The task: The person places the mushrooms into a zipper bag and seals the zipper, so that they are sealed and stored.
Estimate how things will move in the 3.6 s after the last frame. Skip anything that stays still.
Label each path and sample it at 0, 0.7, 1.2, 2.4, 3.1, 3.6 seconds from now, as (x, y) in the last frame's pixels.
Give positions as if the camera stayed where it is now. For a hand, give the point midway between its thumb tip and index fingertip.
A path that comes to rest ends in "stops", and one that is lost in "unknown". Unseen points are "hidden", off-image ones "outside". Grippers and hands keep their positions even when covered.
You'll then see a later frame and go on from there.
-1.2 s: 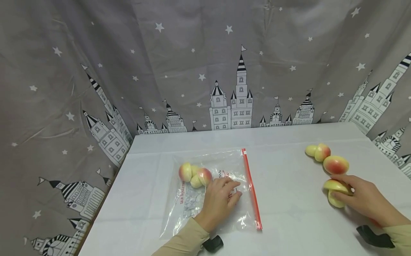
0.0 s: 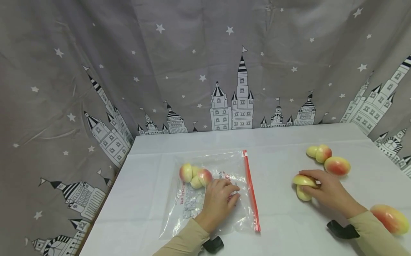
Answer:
yellow and red toy mushroom: (304, 186) (266, 182) (255, 183) (244, 187) (231, 178) (221, 174)
right hand: (293, 180) (254, 178) (242, 178) (240, 181) (230, 178) (225, 180)

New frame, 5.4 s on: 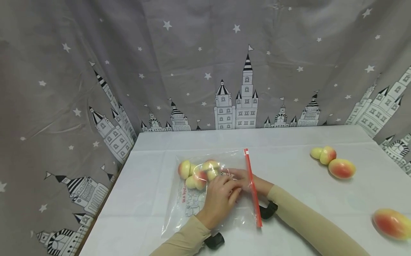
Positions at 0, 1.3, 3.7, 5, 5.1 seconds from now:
yellow and red toy mushroom: (392, 224) (392, 224) (378, 224) (269, 177) (265, 179)
right hand: (218, 177) (366, 187) (360, 211) (258, 175) (254, 176)

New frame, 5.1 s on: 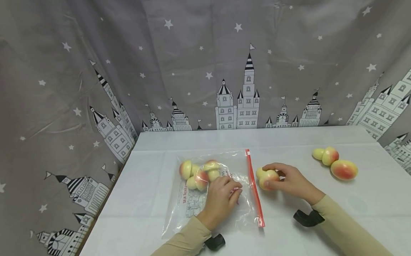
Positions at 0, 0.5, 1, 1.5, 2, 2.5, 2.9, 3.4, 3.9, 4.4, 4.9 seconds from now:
yellow and red toy mushroom: (268, 178) (255, 179) (241, 180) (239, 179) (233, 176) (231, 176) (228, 175) (222, 172) stops
right hand: (256, 176) (244, 179) (232, 182) (228, 179) (224, 176) (233, 177) (230, 175) (224, 175) stops

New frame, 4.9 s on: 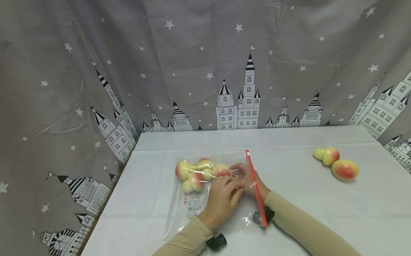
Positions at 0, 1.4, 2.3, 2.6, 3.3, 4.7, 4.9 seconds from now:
right hand: (224, 175) (231, 180) (250, 178) (271, 169) (332, 155) (350, 156) (349, 157)

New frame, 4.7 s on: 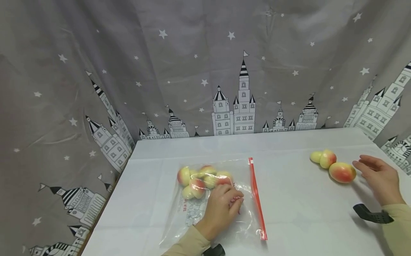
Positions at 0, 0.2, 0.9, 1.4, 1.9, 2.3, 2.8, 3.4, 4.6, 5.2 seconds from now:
yellow and red toy mushroom: (342, 173) (342, 173) (342, 173) (341, 173) (345, 170) (346, 164) (332, 164) (311, 169) (265, 182) (257, 187)
right hand: (347, 158) (346, 159) (337, 164) (338, 165) (341, 163) (338, 158) (325, 159) (302, 163) (256, 176) (248, 183)

